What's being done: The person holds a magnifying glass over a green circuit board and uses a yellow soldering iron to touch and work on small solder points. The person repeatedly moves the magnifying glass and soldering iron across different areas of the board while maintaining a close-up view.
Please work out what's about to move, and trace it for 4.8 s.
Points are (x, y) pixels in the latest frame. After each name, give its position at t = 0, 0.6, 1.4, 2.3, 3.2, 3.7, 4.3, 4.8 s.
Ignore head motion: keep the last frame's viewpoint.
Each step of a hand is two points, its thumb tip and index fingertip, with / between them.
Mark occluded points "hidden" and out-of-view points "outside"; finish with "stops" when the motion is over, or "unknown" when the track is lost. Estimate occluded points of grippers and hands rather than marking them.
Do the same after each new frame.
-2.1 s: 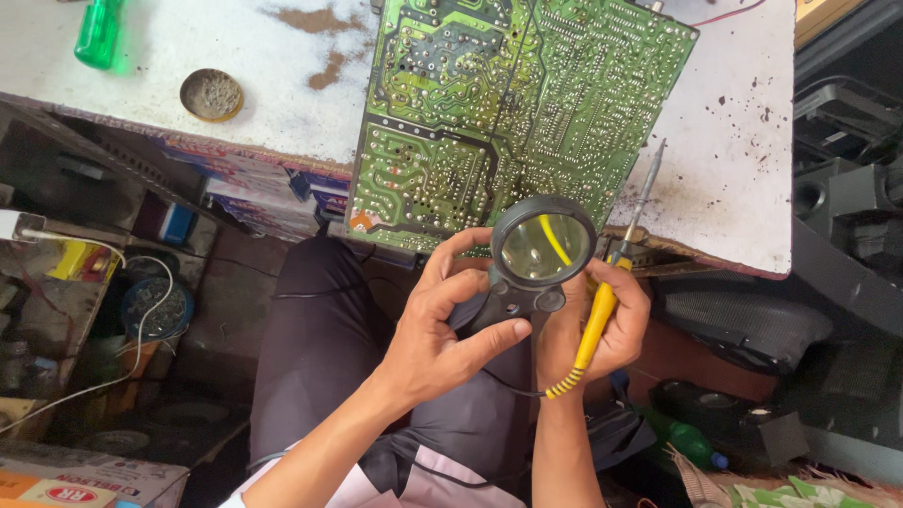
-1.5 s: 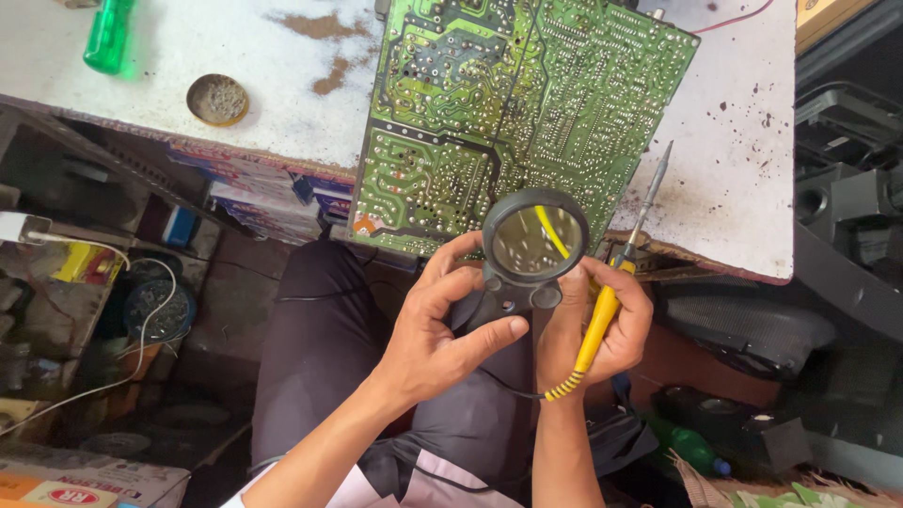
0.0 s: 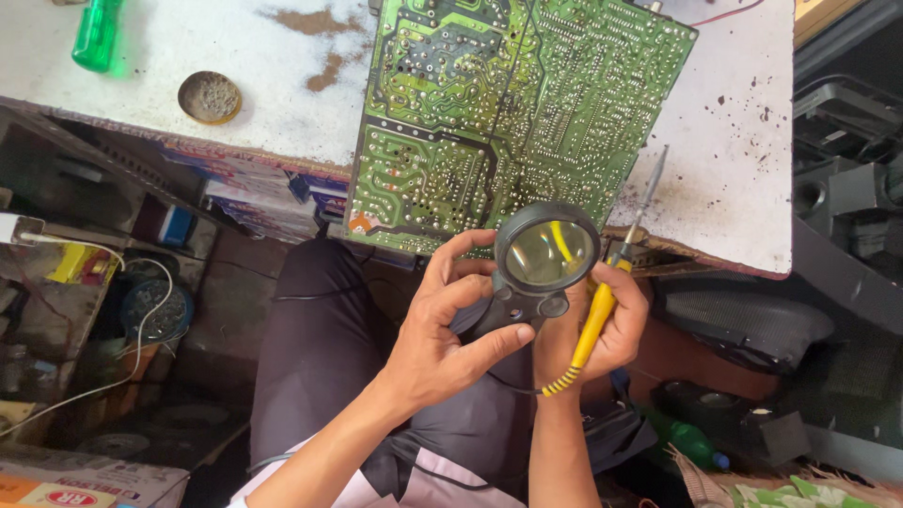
yellow soldering iron: (610, 286) (622, 290) (618, 289) (604, 299) (603, 291) (713, 289) (713, 314) (590, 341)
small yellow screwdriver: (563, 247) (576, 252) (575, 249) (554, 261) (555, 252) (680, 239) (692, 219) (692, 219)
right hand: (576, 274)/(601, 273) (584, 275)/(611, 278) (580, 271)/(607, 275) (569, 288)/(593, 289) (573, 278)/(592, 278) (698, 258)/(723, 261) (721, 347)/(735, 303) (602, 356)/(602, 331)

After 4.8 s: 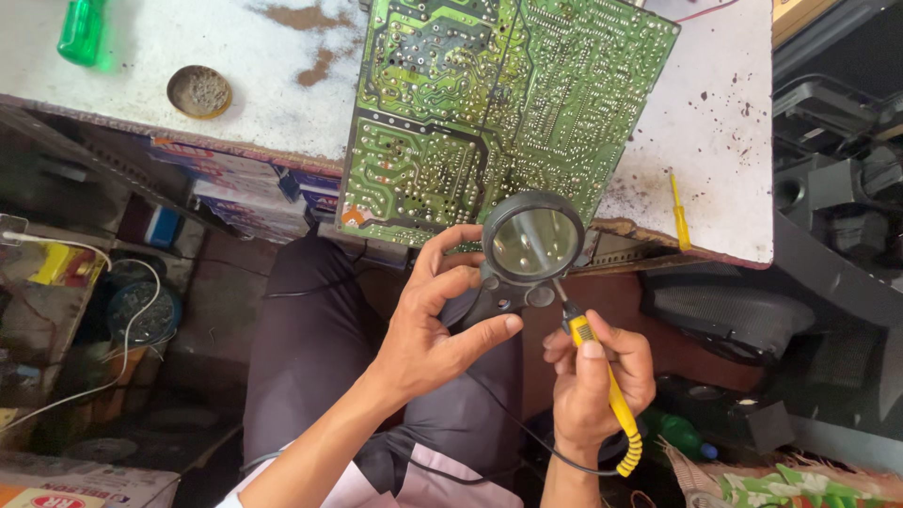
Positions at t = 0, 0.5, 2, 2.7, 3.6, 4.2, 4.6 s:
yellow soldering iron: (581, 333) (576, 331) (568, 340) (561, 342) (571, 341) stops
right hand: (593, 347)/(593, 323) (583, 341)/(588, 318) (571, 349)/(580, 327) (568, 351)/(575, 331) (580, 351)/(586, 331) stops

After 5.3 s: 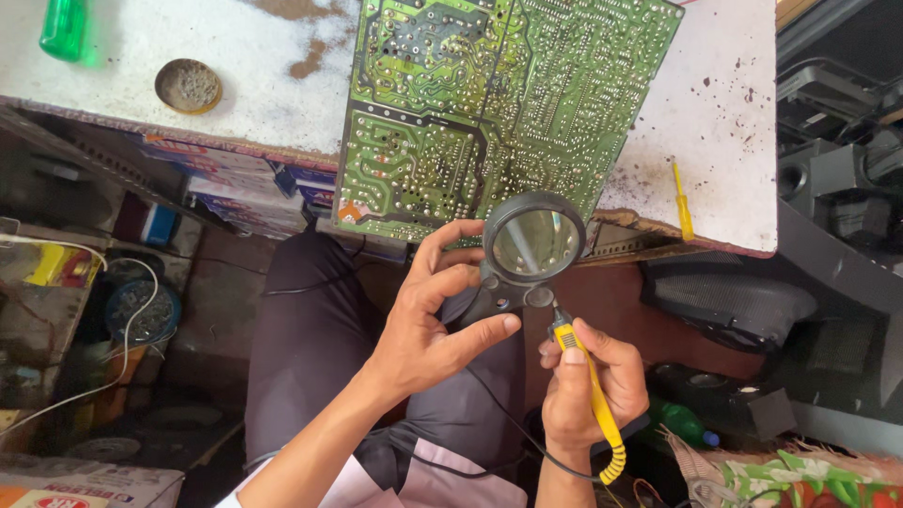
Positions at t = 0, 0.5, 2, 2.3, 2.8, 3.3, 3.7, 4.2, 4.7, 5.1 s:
yellow soldering iron: (567, 339) (564, 339) (585, 340) (598, 337) (598, 330) (602, 313) stops
left hand: (514, 330)/(493, 297) (511, 332)/(487, 300) (518, 330)/(502, 289) (525, 326)/(504, 286) (526, 324)/(511, 281) (525, 325)/(510, 284) (525, 326)/(512, 284) (524, 326)/(510, 283) stops
right hand: (577, 350)/(581, 329) (572, 347)/(577, 328) (594, 353)/(600, 331) (608, 348)/(615, 329) (613, 340)/(610, 322) (624, 319)/(605, 307) stops

